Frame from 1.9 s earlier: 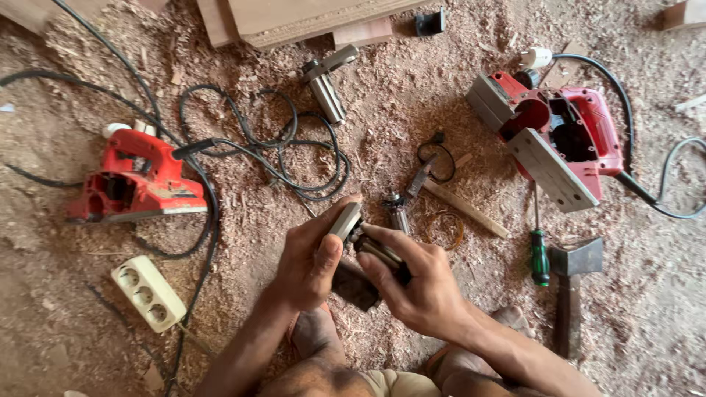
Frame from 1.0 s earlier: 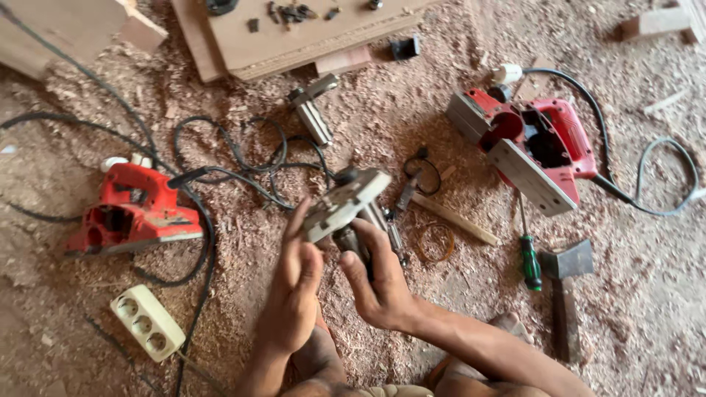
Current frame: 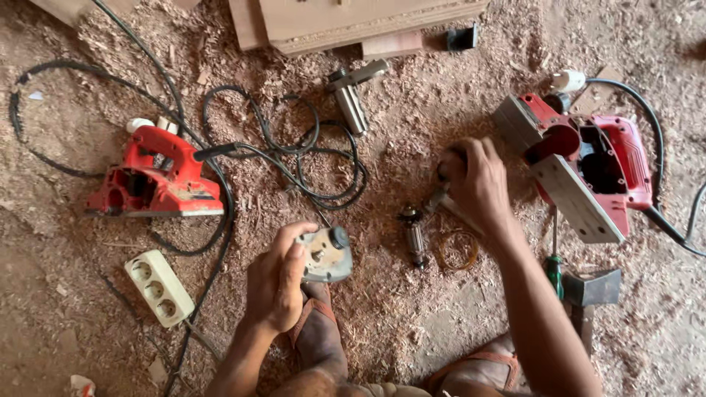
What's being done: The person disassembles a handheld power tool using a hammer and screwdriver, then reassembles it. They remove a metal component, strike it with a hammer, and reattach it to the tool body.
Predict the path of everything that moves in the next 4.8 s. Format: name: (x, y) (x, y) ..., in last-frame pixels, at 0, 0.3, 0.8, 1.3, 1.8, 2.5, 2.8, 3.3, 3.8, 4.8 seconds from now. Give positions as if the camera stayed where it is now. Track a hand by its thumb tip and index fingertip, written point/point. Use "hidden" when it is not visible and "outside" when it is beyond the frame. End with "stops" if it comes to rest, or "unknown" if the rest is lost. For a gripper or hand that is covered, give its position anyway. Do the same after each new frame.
metal plate with rotor and cutter drum: (323, 255) (344, 258) (340, 257) (339, 259) (340, 261) (341, 260) (343, 263) (352, 270) (352, 265) (351, 261)
small black pulley: (446, 170) (356, 254) (351, 255) (350, 259) (350, 261) (360, 258) (349, 264) (349, 267) (350, 269) (354, 263)
left hand: (293, 247)/(310, 228) (324, 250)/(344, 228) (324, 248)/(343, 221) (324, 250)/(342, 222) (324, 250)/(339, 221) (325, 251)/(340, 222) (327, 255)/(342, 224) (338, 258)/(354, 226) (335, 254)/(350, 225) (337, 252)/(348, 220)
right hand: (452, 152)/(456, 146) (358, 260)/(353, 250) (357, 269)/(350, 248) (355, 273)/(352, 249) (357, 275)/(350, 251) (356, 273)/(355, 245) (356, 274)/(353, 251) (361, 254)/(379, 267) (365, 279)/(360, 264) (368, 263)/(359, 259)

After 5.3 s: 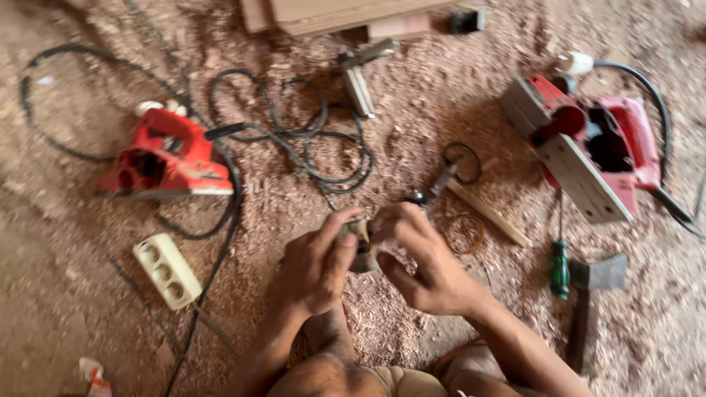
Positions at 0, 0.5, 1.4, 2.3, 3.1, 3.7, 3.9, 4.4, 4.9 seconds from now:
metal plate with rotor and cutter drum: (360, 245) (345, 242) (351, 258) (355, 280) (374, 250) (406, 195) (413, 164) (342, 131) (270, 170)
orange-red planer body: (163, 162) (163, 162) (163, 162) (163, 162) (163, 162) (190, 151) (196, 163) (244, 207) (249, 199)
left hand: (345, 237)/(357, 209) (330, 241)/(346, 213) (335, 244)/(348, 223) (344, 251)/(353, 210) (171, 211)/(178, 192) (197, 157)/(212, 158) (209, 176)/(197, 172) (260, 233)/(215, 200) (272, 230)/(244, 192)
right hand: (382, 261)/(371, 245) (366, 247)/(364, 248) (367, 266)/(364, 227) (353, 301)/(353, 252) (376, 271)/(384, 230) (423, 199)/(400, 192) (430, 181)/(422, 165) (354, 160)/(346, 109) (287, 203)/(269, 152)

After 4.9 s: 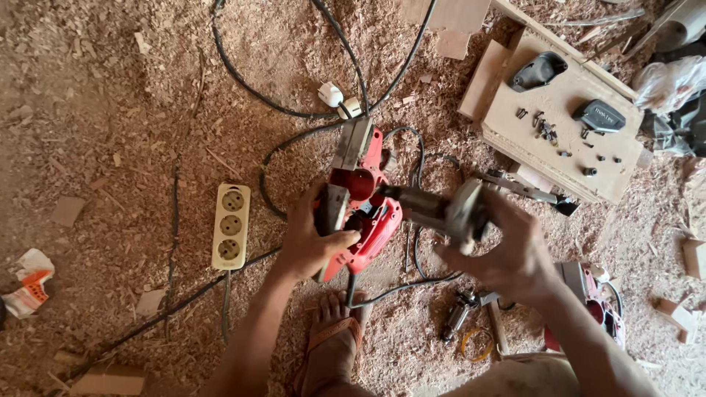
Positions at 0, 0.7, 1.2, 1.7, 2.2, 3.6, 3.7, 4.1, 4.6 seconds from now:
metal plate with rotor and cutter drum: (447, 212) (387, 213) (369, 217) (360, 222) (357, 217) (402, 222) (405, 224) (414, 224) (390, 218)
orange-red planer body: (355, 201) (346, 205) (341, 206) (339, 208) (331, 206) (378, 212) (379, 213) (385, 215) (366, 208)
left hand: (358, 241)/(338, 188) (340, 263)/(322, 186) (336, 265)/(320, 190) (340, 264)/(321, 187) (335, 268)/(324, 187) (385, 280)/(341, 211) (385, 284)/(341, 216) (393, 295)/(350, 220) (389, 268)/(330, 216)
right hand: (440, 244)/(458, 201) (401, 232)/(385, 232) (388, 227)/(359, 222) (384, 223)/(354, 225) (384, 223)/(340, 212) (427, 188)/(417, 161) (429, 186)/(420, 158) (442, 184)/(425, 185) (412, 184)/(402, 177)

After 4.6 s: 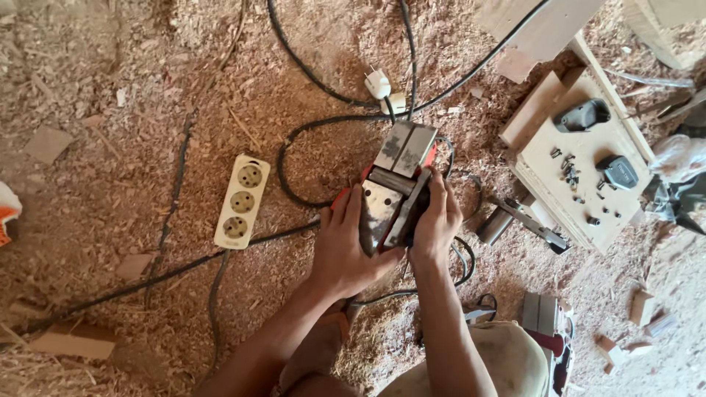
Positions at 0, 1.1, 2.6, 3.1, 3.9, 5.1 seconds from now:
metal plate with rotor and cutter drum: (406, 205) (417, 218) (417, 216) (420, 223) (411, 197) (419, 189)
orange-red planer body: (388, 190) (406, 196) (401, 184) (401, 183) (403, 181) (397, 178)
left hand: (398, 253)/(349, 187) (403, 259)/(366, 193) (419, 225)/(366, 172) (416, 230)/(367, 169) (416, 227)/(369, 169) (407, 218)/(365, 157)
right hand: (441, 179)/(428, 168) (459, 195)/(444, 178) (475, 173)/(454, 156) (475, 170)/(450, 160) (445, 133)/(430, 129) (410, 192)/(440, 172)

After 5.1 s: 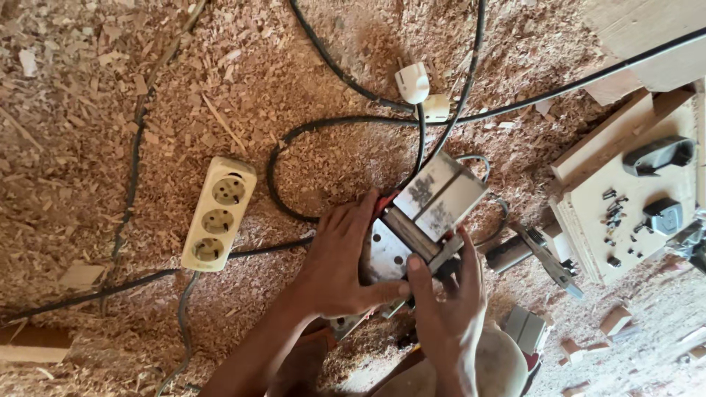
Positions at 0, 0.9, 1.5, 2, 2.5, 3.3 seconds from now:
metal plate with rotor and cutter drum: (428, 249) (436, 239) (437, 240) (419, 229) (422, 225) (365, 207)
orange-red planer body: (403, 232) (414, 223) (414, 223) (392, 217) (394, 222) (391, 178)
left hand: (406, 295)/(367, 190) (412, 278)/(375, 186) (406, 285)/(377, 189) (408, 252)/(381, 182) (441, 243)/(399, 181) (339, 236)/(311, 215)
right hand: (416, 257)/(458, 226) (423, 262)/(473, 223) (425, 253)/(474, 218) (446, 233)/(466, 184) (448, 258)/(465, 207) (425, 252)/(435, 205)

